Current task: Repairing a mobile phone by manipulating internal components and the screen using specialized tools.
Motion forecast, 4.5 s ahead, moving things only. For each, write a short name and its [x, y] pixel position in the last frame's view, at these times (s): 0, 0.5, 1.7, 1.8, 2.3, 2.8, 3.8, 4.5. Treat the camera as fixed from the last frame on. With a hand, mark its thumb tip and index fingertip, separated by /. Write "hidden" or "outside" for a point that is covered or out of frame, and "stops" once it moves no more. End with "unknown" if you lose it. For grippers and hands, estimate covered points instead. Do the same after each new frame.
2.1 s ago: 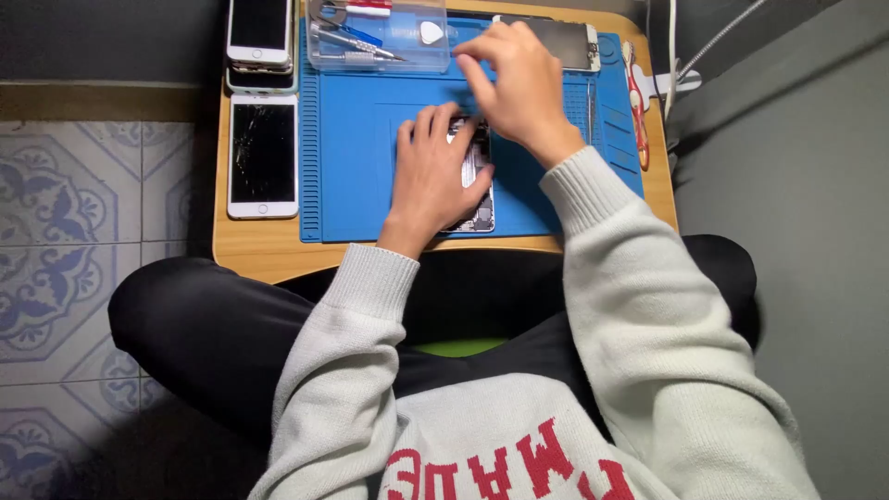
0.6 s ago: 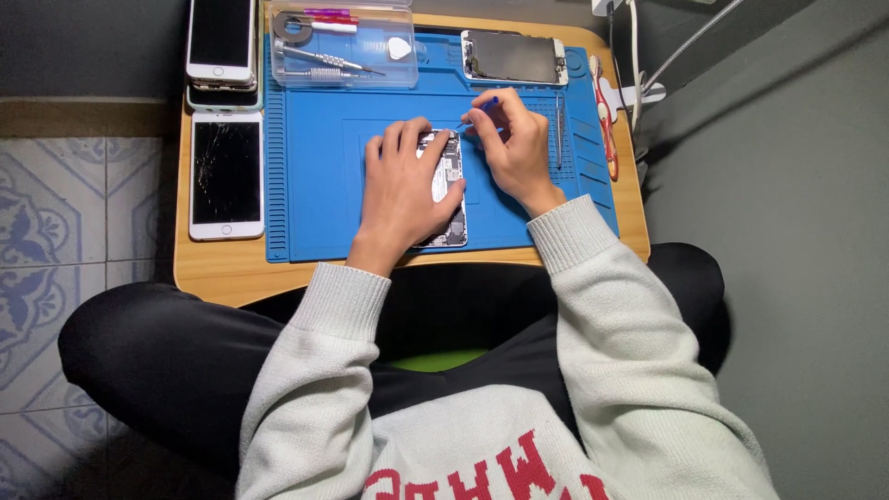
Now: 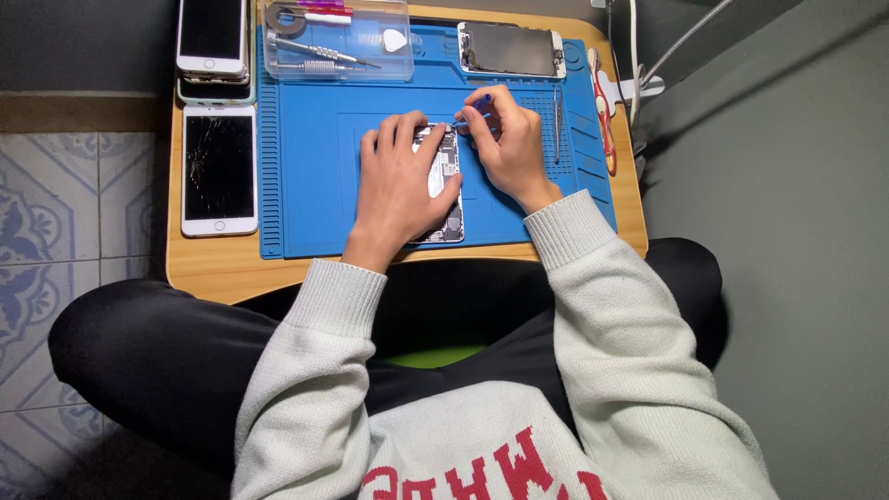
blue-handled small screwdriver: [474, 108] [499, 98] [477, 115] [476, 115] [485, 108] [481, 106] [468, 106] [463, 103]
left hand: [456, 173]/[441, 128] [460, 174]/[439, 126] [438, 144]/[438, 143] [437, 145]/[437, 145] [448, 157]/[438, 128] stops
right hand: [465, 109]/[467, 107] [494, 91]/[496, 95] [468, 111]/[475, 111] [467, 111]/[475, 112] [478, 102]/[485, 102] [466, 103]/[470, 103] [453, 105]/[457, 95] [459, 90]/[457, 76]

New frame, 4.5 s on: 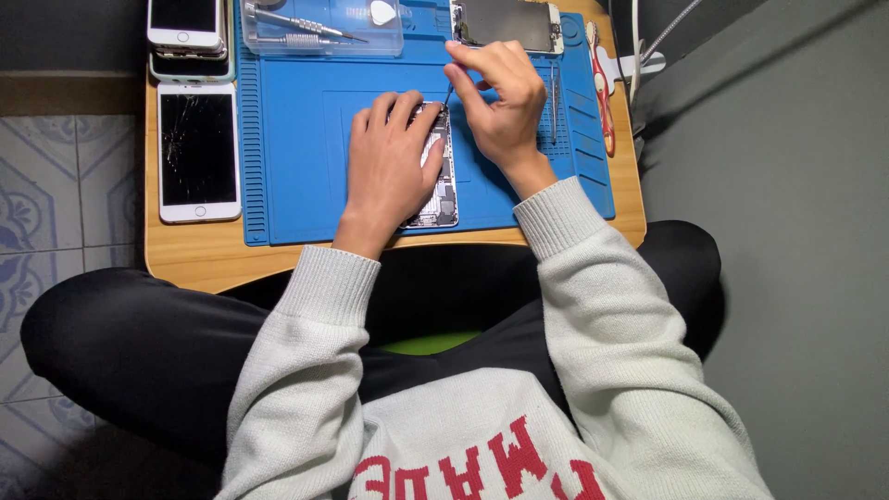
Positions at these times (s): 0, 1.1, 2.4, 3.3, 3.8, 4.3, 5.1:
blue-handled small screwdriver: [454, 76] [455, 77] [455, 82] [455, 83] [453, 80] [458, 81] [481, 67]
right hand: [450, 64]/[448, 48] [454, 65]/[449, 55] [448, 69]/[450, 61] [443, 72]/[452, 60] [441, 75]/[449, 57] [443, 74]/[457, 65] [476, 67]/[471, 43]

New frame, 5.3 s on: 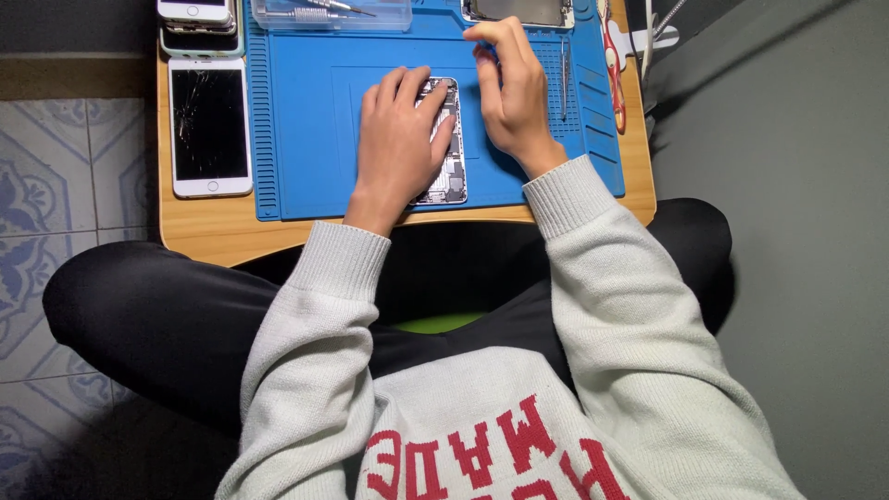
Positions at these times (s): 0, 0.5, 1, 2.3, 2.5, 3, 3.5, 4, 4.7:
blue-handled small screwdriver: [482, 49] [458, 73] [457, 65] [503, 24] outside outside outside stops
metal tweezers: [564, 82] [564, 82] [564, 82] [564, 82] [564, 82] [564, 82] [564, 82] [578, 62] [598, 34]
left hand: [449, 115]/[446, 85] [451, 115]/[442, 89] [451, 117]/[442, 89] [452, 116]/[447, 86] [454, 117]/[447, 84] [444, 137]/[434, 112] [452, 123]/[444, 89] [455, 121]/[442, 90] [403, 110]/[398, 102]
right hand: [484, 50]/[467, 38] [457, 82]/[451, 76] [459, 82]/[450, 73] [499, 28]/[497, 26] [466, 2]/[467, 2] outside outside [560, 57]/[564, 52] [582, 49]/[576, 46]

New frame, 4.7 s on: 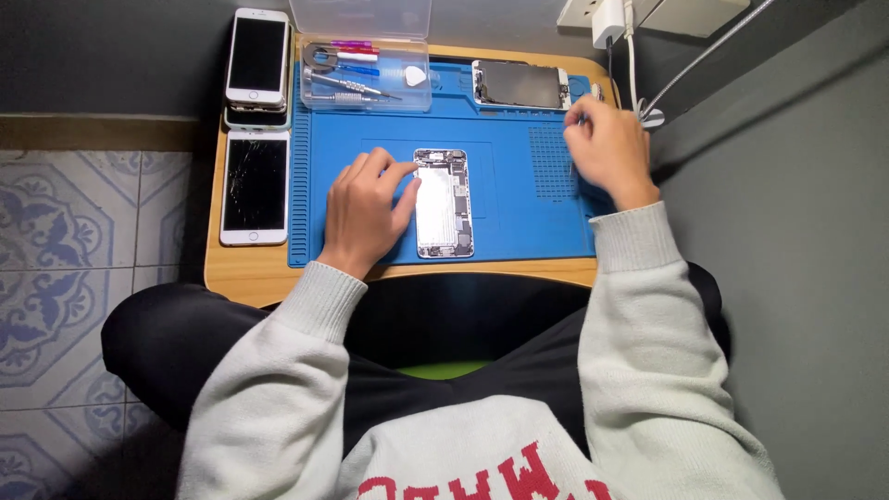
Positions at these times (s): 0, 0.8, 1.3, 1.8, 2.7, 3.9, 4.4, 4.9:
metal tweezers: [585, 122] [490, 117] [466, 117] [466, 121] [467, 121] [510, 152] [520, 159] [509, 174]
left hand: [417, 179]/[413, 172] [414, 172]/[411, 171] [423, 191]/[415, 196] [414, 187]/[426, 178] [362, 100]/[366, 98] [448, 173]/[450, 172] [448, 166]/[449, 168] [454, 169]/[453, 172]
right hand: [573, 131]/[568, 129] [468, 118]/[465, 123] [447, 117]/[446, 120] [447, 120]/[446, 123] [445, 124]/[444, 126] [477, 155]/[476, 162] [489, 157]/[490, 149] [473, 168]/[475, 166]

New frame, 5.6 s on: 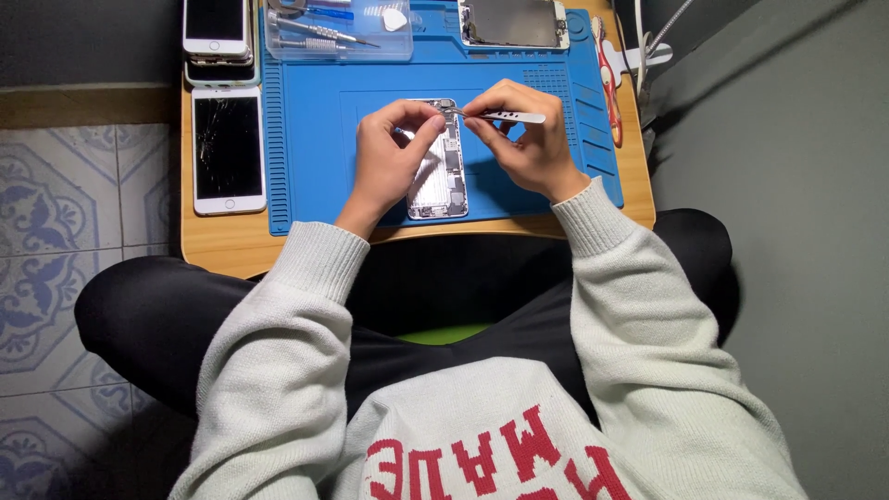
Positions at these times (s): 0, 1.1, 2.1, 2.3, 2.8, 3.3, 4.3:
metal tweezers: [501, 115] [501, 118] [500, 110] [508, 84] [480, 78] [472, 81] [489, 70]
left hand: [441, 118]/[442, 120] [439, 117]/[440, 120] [441, 117]/[442, 123] [435, 115]/[430, 110] stops
right hand: [462, 117]/[464, 115] [459, 120]/[464, 116] [464, 115]/[467, 115] [484, 78]/[478, 91] [457, 79]/[457, 101] [450, 82]/[453, 92] [469, 68]/[467, 86]

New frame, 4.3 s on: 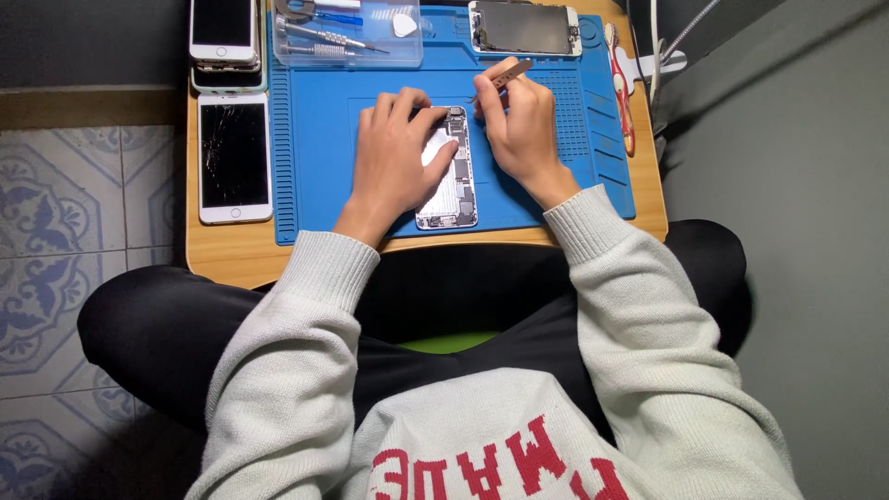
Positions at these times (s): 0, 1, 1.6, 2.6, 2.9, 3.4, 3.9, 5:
metal tweezers: [501, 79] [481, 111] stops
right hand: [481, 77]/[478, 94] [464, 110]/[460, 108] stops

